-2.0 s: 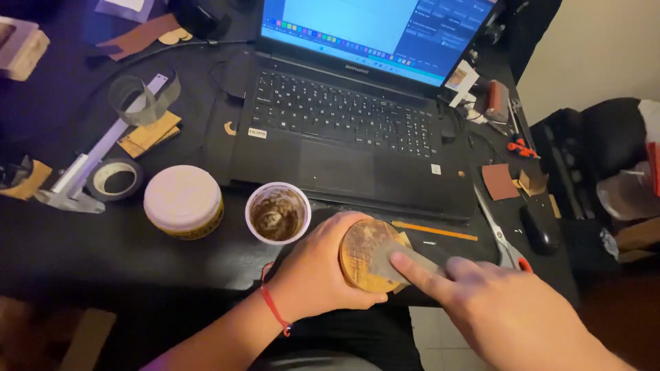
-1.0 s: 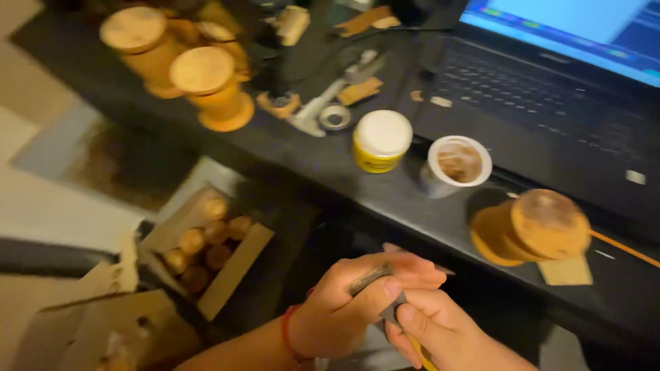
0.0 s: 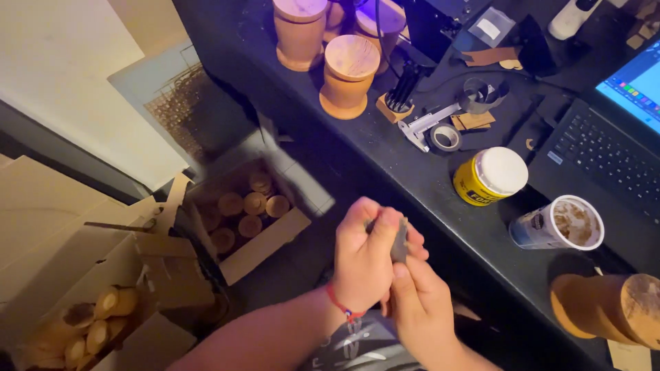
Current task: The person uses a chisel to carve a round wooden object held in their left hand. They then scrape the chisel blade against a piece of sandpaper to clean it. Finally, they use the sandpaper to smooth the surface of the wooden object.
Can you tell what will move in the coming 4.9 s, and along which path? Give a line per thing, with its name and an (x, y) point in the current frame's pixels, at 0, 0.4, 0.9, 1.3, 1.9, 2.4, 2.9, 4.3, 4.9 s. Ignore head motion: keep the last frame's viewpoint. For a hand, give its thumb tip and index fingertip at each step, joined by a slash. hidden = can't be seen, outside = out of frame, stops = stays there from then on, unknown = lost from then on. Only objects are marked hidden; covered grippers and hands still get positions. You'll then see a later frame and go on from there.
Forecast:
putty knife with yellow wooden handle: (399, 250) (395, 240) (432, 247) (431, 264) (499, 351) outside outside outside outside
round wooden cup with dark-stained base: (614, 307) (614, 307) (614, 307) (614, 307) (614, 307) (614, 307) (614, 307) (639, 316) (641, 321)
left hand: (391, 211)/(392, 226) (373, 194)/(380, 212) (198, 265)/(201, 261) (114, 304)/(106, 325) (348, 242)/(365, 227) (628, 355)/(644, 263) outside outside (659, 361)/outside
right hand: (397, 266)/(384, 295) (393, 256)/(380, 287) (428, 262)/(417, 262) (427, 280)/(413, 269) (511, 365)/(502, 322) outside outside outside outside

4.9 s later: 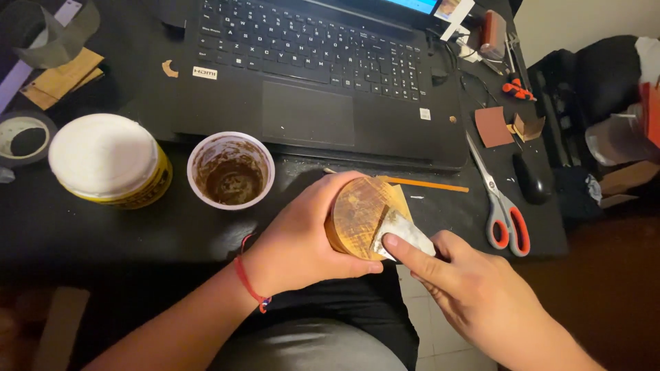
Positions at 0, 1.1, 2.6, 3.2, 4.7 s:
putty knife with yellow wooden handle: (418, 242) (421, 239) (425, 248) (427, 254) (396, 205)
right hand: (430, 274)/(393, 243) (448, 279)/(395, 240) (471, 305)/(395, 243) (433, 328)/(389, 232) (423, 258)/(368, 197)

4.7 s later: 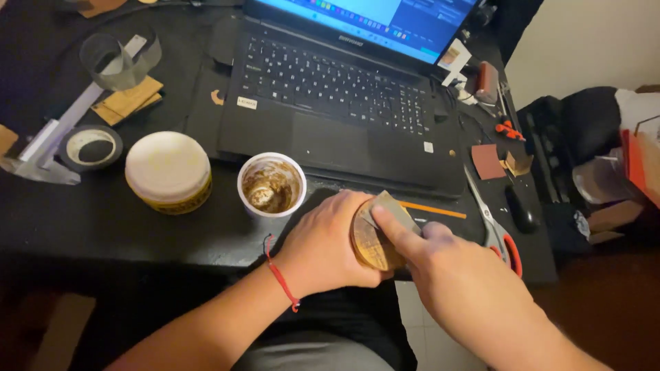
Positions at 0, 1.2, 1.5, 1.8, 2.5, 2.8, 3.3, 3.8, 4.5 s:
putty knife with yellow wooden handle: (406, 223) (482, 219) (482, 213) (492, 177) (428, 178) (420, 179) (440, 169) (436, 176) (428, 168)
right hand: (430, 270)/(382, 215) (513, 245)/(492, 209) (527, 236)/(523, 199) (548, 160)/(542, 124) (483, 127)/(464, 106) (474, 123)/(450, 107) (498, 131)/(477, 109) (502, 135)/(482, 111) (480, 133)/(463, 113)

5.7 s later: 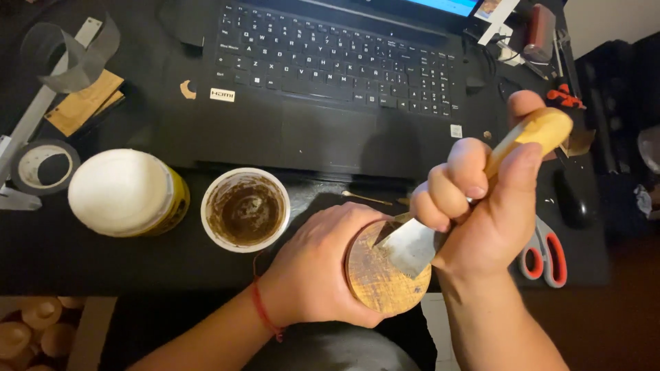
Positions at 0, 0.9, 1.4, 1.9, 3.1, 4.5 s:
putty knife with yellow wooden handle: (454, 206) (484, 216) (447, 197) (415, 192) (459, 248) (487, 304)
round wooden cup with dark-stained base: (388, 268) (388, 270) (389, 270) (388, 272) (384, 270) (435, 298)
left hand: (384, 313)/(389, 226) (384, 312)/(389, 225) (386, 315)/(386, 231) (391, 312)/(381, 239) (398, 314)/(394, 232) (456, 326)/(450, 272)
right hand: (542, 155)/(522, 107) (581, 175)/(583, 124) (521, 141)/(507, 112) (449, 119)/(422, 109) (504, 181)/(486, 173) (464, 291)/(483, 257)

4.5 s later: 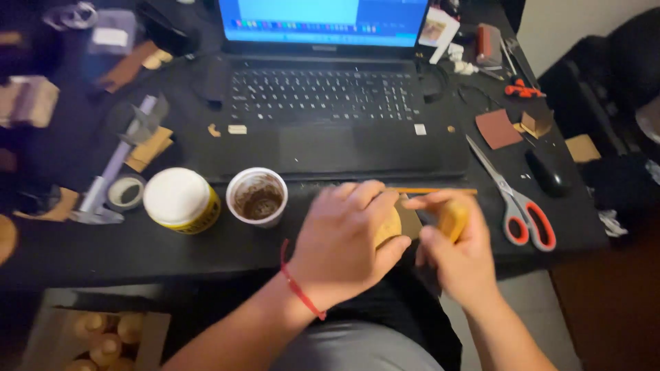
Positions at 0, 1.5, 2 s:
putty knife with yellow wooden handle: (443, 239) (421, 232) (393, 363)
round wooden cup with dark-stained base: (386, 225) (367, 232) (367, 232)
left hand: (408, 246)/(395, 206) (372, 327)/(365, 326) outside/(324, 354)
right hand: (425, 234)/(433, 204) (384, 268)/(417, 183) outside/(451, 347)

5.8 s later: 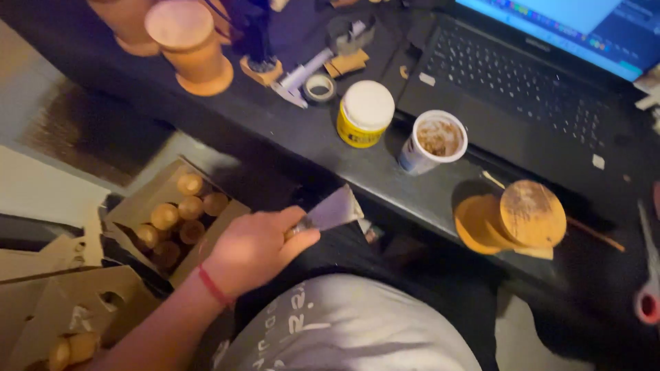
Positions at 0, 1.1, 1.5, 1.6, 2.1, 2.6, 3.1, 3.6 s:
putty knife with yellow wooden handle: (315, 218) (321, 180) stops
left hand: (317, 235)/(300, 228) (325, 193)/(294, 188) stops
right hand: (577, 248)/(573, 250) (355, 189)/(345, 177) (353, 196)/(344, 180) (352, 193)/(344, 177) (355, 191)/(345, 175) (352, 181)/(343, 170) (348, 179)/(341, 169) (354, 190)/(343, 176)

